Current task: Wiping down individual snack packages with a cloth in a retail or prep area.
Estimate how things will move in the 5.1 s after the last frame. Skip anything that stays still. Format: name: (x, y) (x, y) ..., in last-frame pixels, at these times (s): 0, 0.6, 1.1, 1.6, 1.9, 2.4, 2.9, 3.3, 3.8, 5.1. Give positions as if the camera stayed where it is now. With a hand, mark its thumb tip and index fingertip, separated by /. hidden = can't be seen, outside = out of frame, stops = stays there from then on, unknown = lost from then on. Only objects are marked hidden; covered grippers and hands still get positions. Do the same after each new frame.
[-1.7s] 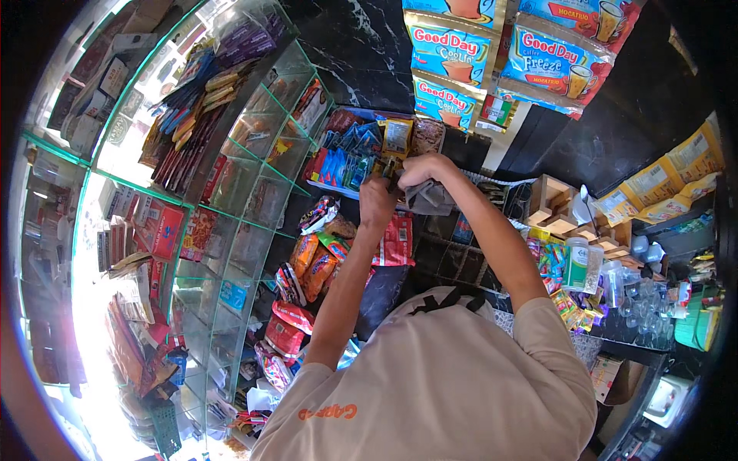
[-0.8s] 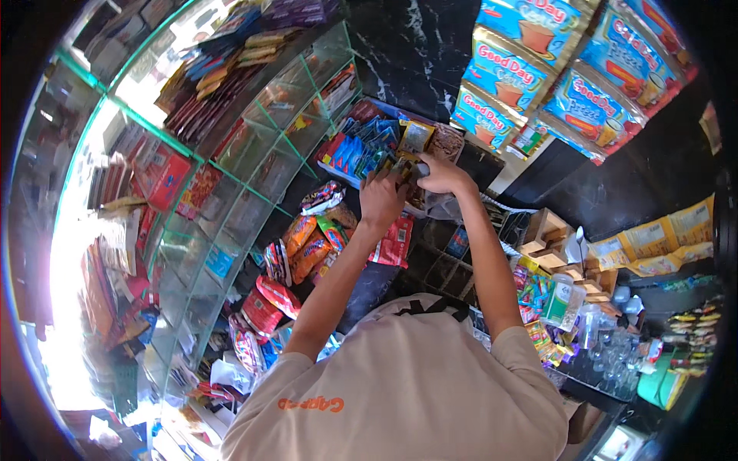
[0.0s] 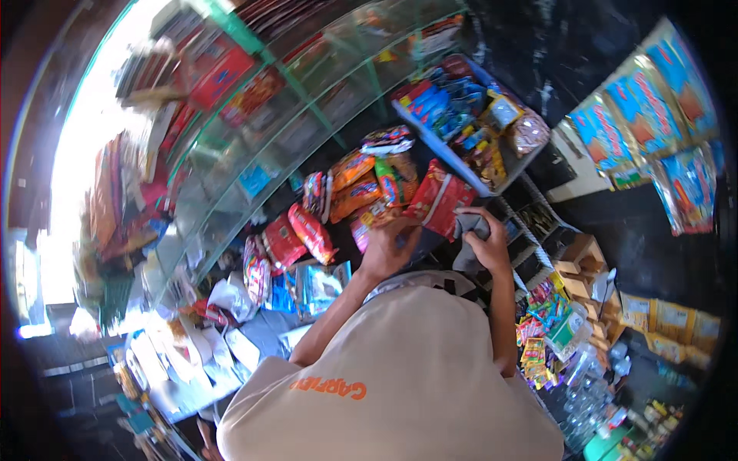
gray cloth: (469, 240) (439, 246) (379, 266) (363, 268) (398, 259) (468, 251) (505, 229) (442, 202) (472, 221) (469, 210)
light blue Chocolatos sachet bundle: (324, 286) (324, 286) (324, 286) (335, 275) (361, 257) (438, 191) (436, 194) (424, 211) (440, 223) (434, 226)
left hand: (413, 230)/(415, 223) (389, 224)/(393, 216) (314, 254)/(310, 253) (340, 306)/(314, 279) (354, 285)/(341, 266) (433, 220)/(432, 200) (415, 184)/(435, 180) (425, 213)/(437, 201) stops
right hand: (467, 234)/(460, 212) (422, 245)/(427, 242) (371, 280)/(367, 257) (351, 279)/(349, 251) (381, 257)/(380, 239) (464, 217)/(469, 203) (515, 228)/(521, 195) (438, 224)/(441, 196) (476, 228)/(470, 206) (468, 225)/(471, 198)

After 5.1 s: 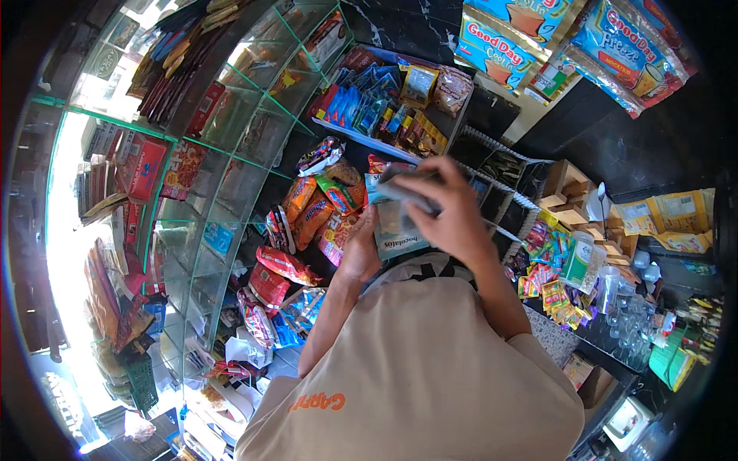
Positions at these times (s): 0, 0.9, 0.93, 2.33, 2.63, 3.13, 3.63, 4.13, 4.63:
gray cloth: (406, 190) (382, 201) (382, 203) (403, 237) (396, 184) (411, 212) (389, 228) (418, 212) (421, 210)
light blue Chocolatos sachet bundle: (395, 217) (381, 207) (380, 207) (353, 194) (370, 199) (373, 193) (370, 186) (371, 197) (374, 204)
left hand: (371, 207)/(390, 195) (361, 196)/(386, 185) (360, 196)/(385, 185) (325, 188)/(353, 175) (358, 196)/(365, 185) (360, 188)/(372, 183) (356, 184)/(369, 175) (354, 194)/(365, 184) (359, 201)/(369, 192)
right hand: (412, 204)/(402, 178) (386, 222)/(379, 197) (386, 224)/(378, 199) (417, 250)/(392, 236) (403, 203)/(385, 177) (414, 232)/(401, 202) (397, 249)/(381, 232) (423, 216)/(408, 194) (426, 220)/(416, 201)

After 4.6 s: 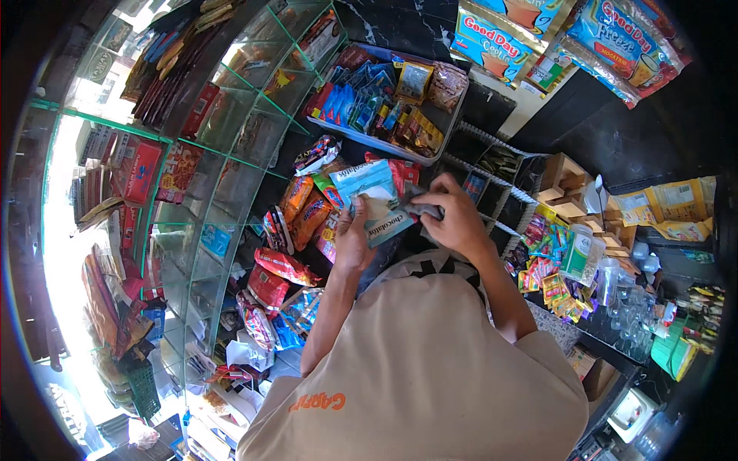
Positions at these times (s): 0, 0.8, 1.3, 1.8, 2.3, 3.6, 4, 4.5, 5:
gray cloth: (420, 206) (431, 212) (417, 224) (425, 199) (392, 196) (443, 180) (385, 201) (410, 204) (386, 228)
light blue Chocolatos sachet bundle: (372, 202) (380, 202) (383, 195) (380, 197) (384, 200) (383, 199) (388, 200) (390, 205) (388, 199)
left hand: (356, 199)/(367, 190) (372, 198)/(379, 190) (369, 196)/(382, 184) (376, 218)/(374, 186) (383, 236)/(376, 186) (375, 222)/(376, 187) (350, 198)/(380, 185) (364, 199)/(384, 192) (362, 202)/(381, 198)
right hand: (425, 216)/(414, 198) (423, 198)/(418, 178) (405, 212)/(400, 190) (420, 186)/(413, 168) (399, 210)/(384, 194) (443, 192)/(430, 165) (390, 225)/(376, 207) (418, 220)/(401, 206) (398, 249)/(382, 244)

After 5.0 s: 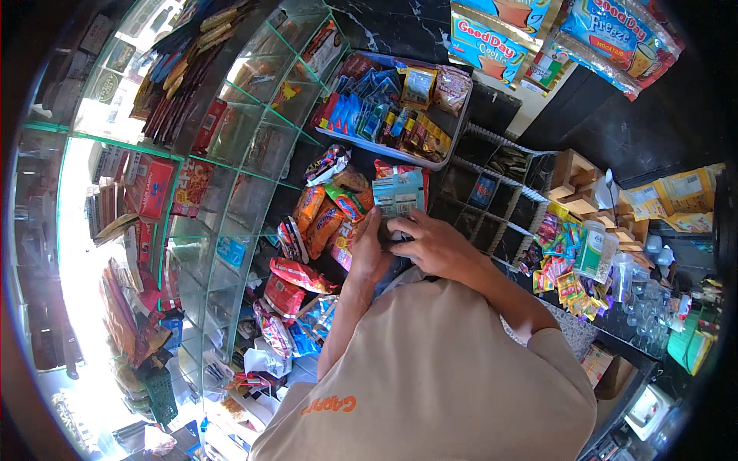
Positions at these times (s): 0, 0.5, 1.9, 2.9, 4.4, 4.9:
gray cloth: (398, 234) (440, 206) (401, 227) (425, 243) (408, 231) (402, 211)
light blue Chocolatos sachet bundle: (399, 205) (387, 206) (376, 198) (379, 190) (373, 197) (390, 194)
left hand: (373, 210)/(392, 204) (365, 207)/(376, 195) (365, 209)/(371, 194) (362, 197)/(371, 182) (355, 203)/(365, 189) (368, 199)/(385, 188)
right hand: (410, 254)/(394, 250) (447, 219)/(429, 204) (408, 239)/(392, 208) (438, 248)/(415, 229) (416, 250)/(398, 233) (412, 232)/(392, 210)

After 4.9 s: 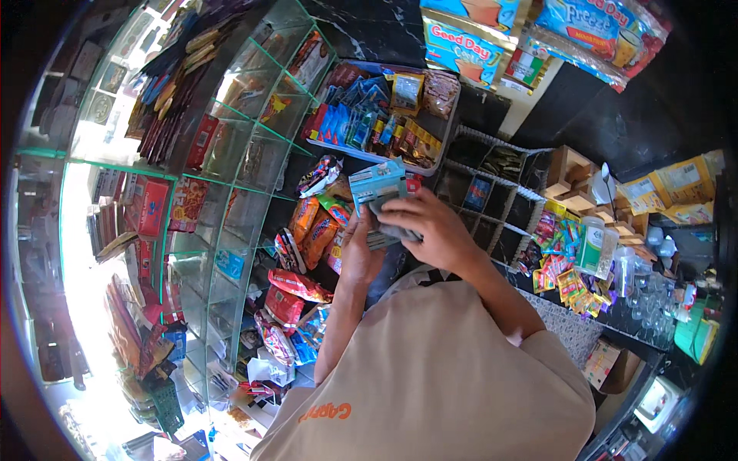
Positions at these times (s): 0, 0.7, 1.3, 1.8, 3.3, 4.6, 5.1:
gray cloth: (393, 219) (426, 243) (441, 251) (400, 208) (386, 242) (419, 207) (426, 250)
light blue Chocolatos sachet bundle: (382, 203) (392, 199) (388, 228) (393, 225) (388, 221) (391, 232) (368, 216)
left hand: (360, 209)/(376, 197) (384, 217)/(375, 198) (358, 206)/(388, 202) (392, 227)/(388, 203) (355, 209)/(383, 204) (367, 216)/(380, 207) (343, 202)/(358, 192)
right hand: (404, 240)/(383, 219) (431, 240)/(405, 208) (442, 247)/(419, 240) (405, 222)/(390, 206) (398, 264)/(377, 256) (425, 224)/(405, 209) (437, 259)/(418, 249)

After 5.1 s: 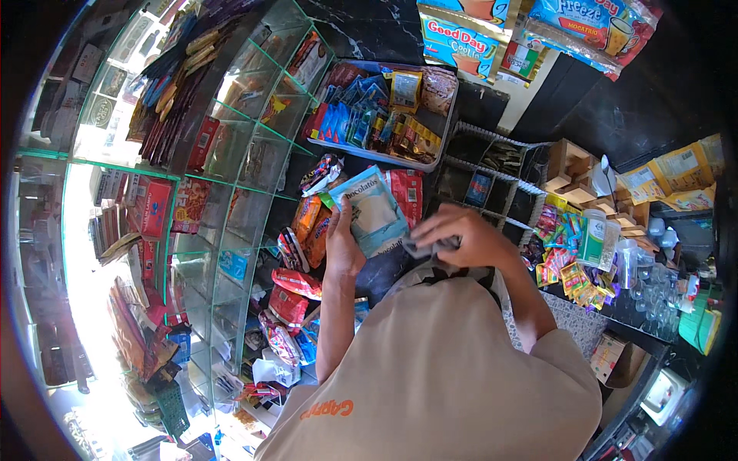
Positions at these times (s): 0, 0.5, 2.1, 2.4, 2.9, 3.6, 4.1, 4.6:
gray cloth: (429, 244) (390, 217) (434, 224) (427, 203) (392, 243) (409, 201) (422, 213) (422, 215)
light blue Chocolatos sachet bundle: (370, 212) (383, 219) (376, 215) (363, 212) (376, 207) (386, 222) (385, 223) (389, 230)
left hand: (344, 200)/(359, 189) (354, 204)/(379, 194) (345, 205)/(370, 196) (343, 208)/(354, 195) (355, 207)/(372, 199) (361, 211)/(376, 200) (373, 216)/(377, 201) (381, 225)/(380, 206)
right hand: (440, 252)/(420, 244) (403, 236)/(381, 213) (443, 230)/(419, 215) (435, 220)/(417, 201) (410, 260)/(385, 254) (417, 207)/(397, 173) (428, 224)/(406, 206) (426, 214)/(405, 200)

